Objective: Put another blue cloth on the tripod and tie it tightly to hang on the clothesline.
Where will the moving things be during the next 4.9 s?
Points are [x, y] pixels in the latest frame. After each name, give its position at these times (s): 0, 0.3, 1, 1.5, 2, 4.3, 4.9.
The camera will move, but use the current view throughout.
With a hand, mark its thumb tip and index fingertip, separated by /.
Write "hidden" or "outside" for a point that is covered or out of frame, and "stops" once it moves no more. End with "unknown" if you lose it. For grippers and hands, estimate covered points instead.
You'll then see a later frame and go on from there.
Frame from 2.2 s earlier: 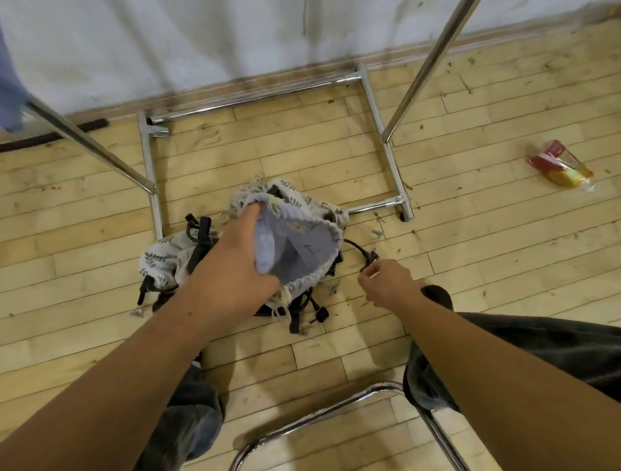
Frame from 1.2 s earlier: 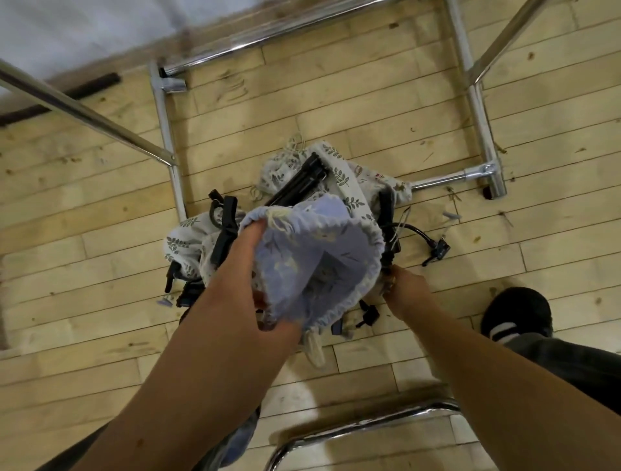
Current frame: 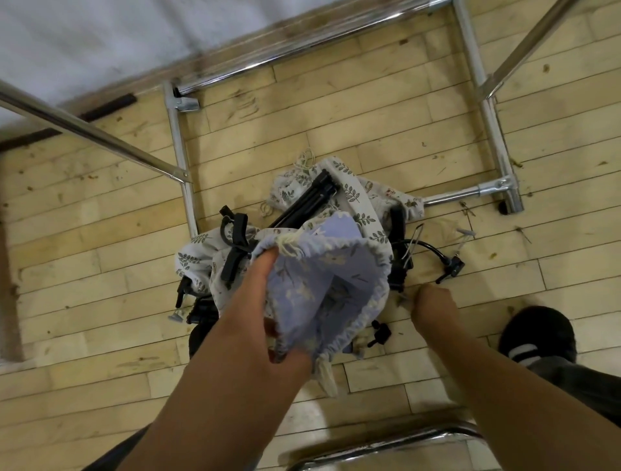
blue floral drawstring bag: [325, 289] [326, 291] [350, 314] [360, 316] [352, 308] [273, 330] [233, 401]
black T-handle pump (tripod): [243, 251] [243, 251] [243, 251] [243, 251] [243, 251] [227, 230] [516, 268]
small metal piece: [402, 301] [402, 299] [402, 305] [402, 317] hidden hidden hidden
left hand: [318, 334]/[268, 235] [322, 338]/[276, 237] [315, 354]/[298, 212] [361, 364]/[313, 210] [354, 366]/[304, 214] [260, 396]/[220, 244] [225, 425]/[171, 262]
right hand: [422, 310]/[422, 308] [404, 301]/[422, 298] [461, 262]/[466, 263] [423, 317]/[420, 325] [409, 305]/[384, 293] [370, 290]/[380, 301] [536, 360]/[568, 318]

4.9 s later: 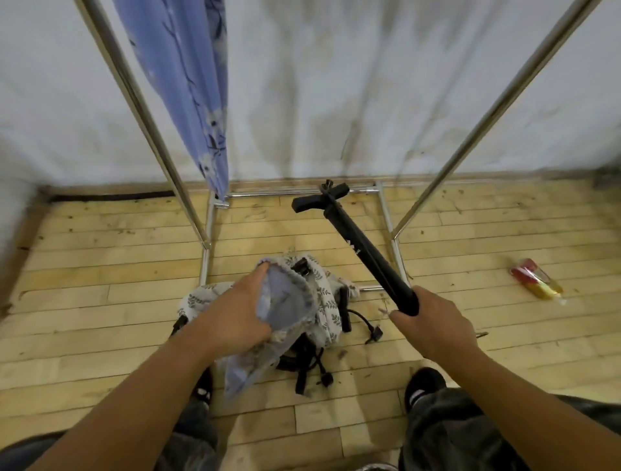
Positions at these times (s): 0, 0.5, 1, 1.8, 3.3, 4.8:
blue floral drawstring bag: [277, 316] [248, 332] [225, 334] [248, 301] [287, 281] [323, 304]
black T-handle pump (tripod): [371, 257] [414, 320] [405, 360] [377, 376] [361, 340] [384, 354]
left hand: [273, 323]/[266, 256] [233, 344]/[216, 259] [234, 344]/[196, 268] [234, 343]/[228, 261] [280, 324]/[278, 262] [358, 369]/[359, 298]
right hand: [388, 311]/[399, 299] [453, 373]/[451, 342] [468, 398]/[458, 377] [443, 391]/[429, 375] [401, 367]/[390, 338] [398, 368]/[387, 337]

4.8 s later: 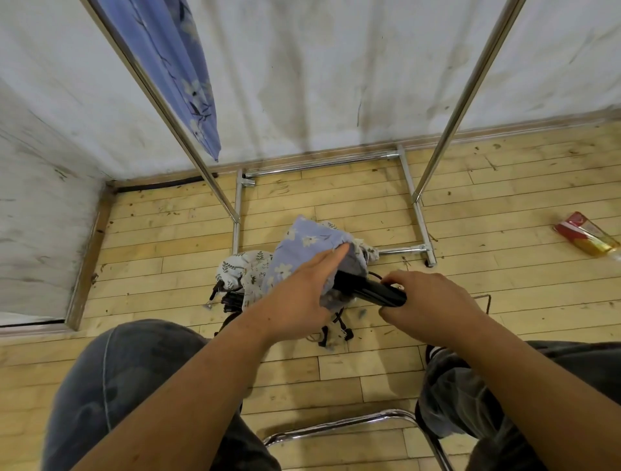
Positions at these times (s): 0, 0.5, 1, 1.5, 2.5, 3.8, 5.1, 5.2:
blue floral drawstring bag: [309, 248] [309, 245] [358, 262] [355, 252] [371, 251] [389, 284] [367, 273] [367, 273]
black T-handle pump (tripod): [357, 286] [344, 288] [359, 310] [355, 286] [359, 277] [358, 283] [338, 271] [338, 271]
left hand: [341, 302]/[343, 242] [334, 297]/[333, 232] [360, 303]/[352, 232] [349, 301]/[347, 225] [361, 293]/[362, 227] [347, 292]/[368, 253] [307, 279]/[317, 290] [308, 278]/[322, 289]
right hand: [379, 303]/[373, 279] [361, 297]/[352, 285] [364, 290]/[342, 292] [343, 308]/[341, 280] [349, 285]/[347, 260] [389, 237]/[385, 253] [382, 235]/[373, 249] [381, 236]/[372, 249]

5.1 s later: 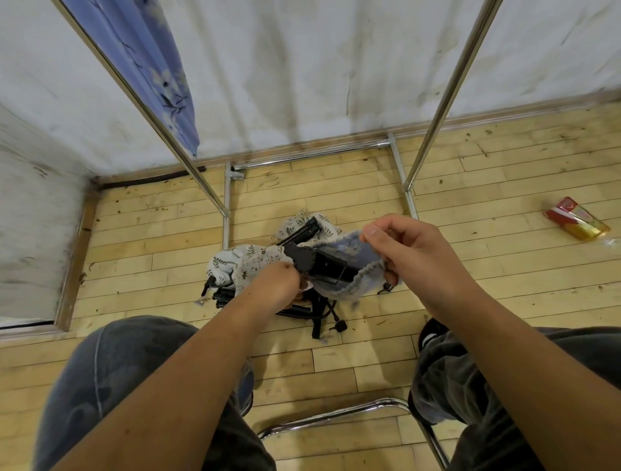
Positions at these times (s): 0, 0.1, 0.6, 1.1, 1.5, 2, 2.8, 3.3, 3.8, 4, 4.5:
blue floral drawstring bag: [354, 267] [354, 267] [351, 274] [356, 267] [376, 272] [377, 270] [360, 276] [358, 257] [352, 277] [347, 285] [331, 292]
black T-handle pump (tripod): [325, 265] [324, 265] [329, 255] [342, 241] [339, 261] [336, 273] [327, 258] [332, 238] [334, 252] [342, 267] [329, 269]
left hand: [295, 274]/[305, 285] [296, 272]/[310, 283] [316, 251]/[313, 264] [300, 237]/[297, 249] [292, 228]/[298, 232] [299, 277]/[294, 258] [318, 259]/[321, 256] [308, 242]/[322, 230] [322, 239]/[324, 238] [336, 252]/[332, 254] [335, 245]/[322, 241]
right hand: [367, 227]/[359, 243] [367, 229]/[357, 242] [380, 231]/[376, 251] [385, 232]/[382, 244] [394, 230]/[390, 250] [396, 228]/[400, 247] [369, 220]/[361, 229] [386, 209]/[378, 220] [376, 219]/[368, 225] [364, 232]/[348, 233] [348, 248]/[335, 262]

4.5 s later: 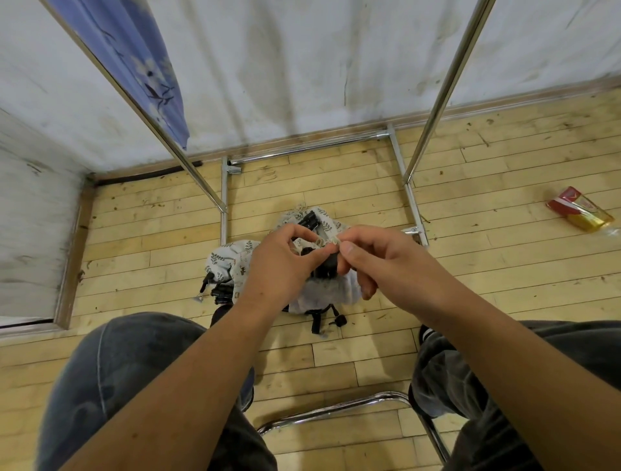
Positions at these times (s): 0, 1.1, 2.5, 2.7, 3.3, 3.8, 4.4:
blue floral drawstring bag: [328, 289] [339, 283] [341, 285] [345, 285] hidden hidden hidden
black T-handle pump (tripod): [325, 265] hidden [324, 261] [328, 261] [341, 275] [348, 282] [346, 273]
left hand: [332, 240]/[318, 236] [321, 252]/[334, 204] [342, 260]/[350, 253] [341, 263]/[354, 246] [343, 288]/[360, 243] [355, 297]/[370, 246] [363, 288]/[368, 245]
right hand: [345, 244]/[330, 259] [343, 246]/[326, 226] [335, 242]/[327, 248] [331, 236]/[325, 239] [341, 258]/[342, 281] [350, 266]/[348, 289] [348, 287]/[345, 273]

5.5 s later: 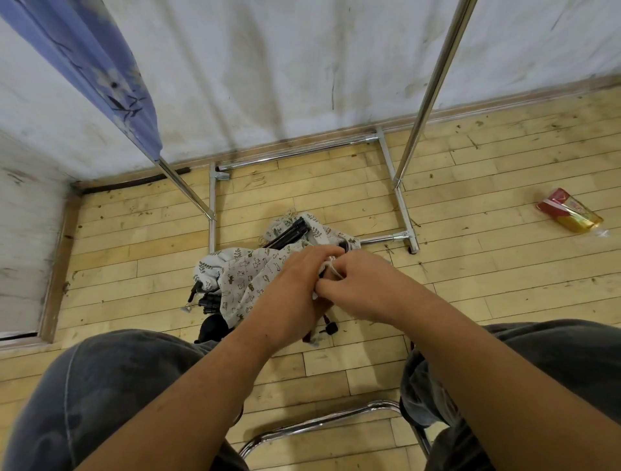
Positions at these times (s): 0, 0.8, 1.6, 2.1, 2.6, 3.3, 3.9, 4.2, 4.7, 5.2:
blue floral drawstring bag: hidden [323, 307] [313, 306] [336, 338] [329, 338] [320, 337] [320, 306] [320, 290] [319, 312] [227, 341]
black T-handle pump (tripod): hidden hidden hidden hidden [319, 250] hidden hidden [323, 263] [305, 264] [224, 213]
left hand: [333, 291]/[341, 250] [324, 272]/[322, 283] [318, 271]/[335, 263] [326, 294]/[337, 290] [320, 278]/[336, 250] [338, 279]/[348, 290] [319, 279]/[335, 281] [314, 247]/[310, 224] [290, 248]/[307, 228] [191, 153]/[226, 180]
right hand: [316, 282]/[332, 301] [307, 258]/[308, 284] [294, 267]/[313, 287] [297, 266]/[308, 301] [314, 261]/[322, 301] [305, 245]/[325, 277] [296, 243]/[318, 280] [323, 214]/[302, 247] [299, 217]/[262, 237] [230, 133]/[158, 81]

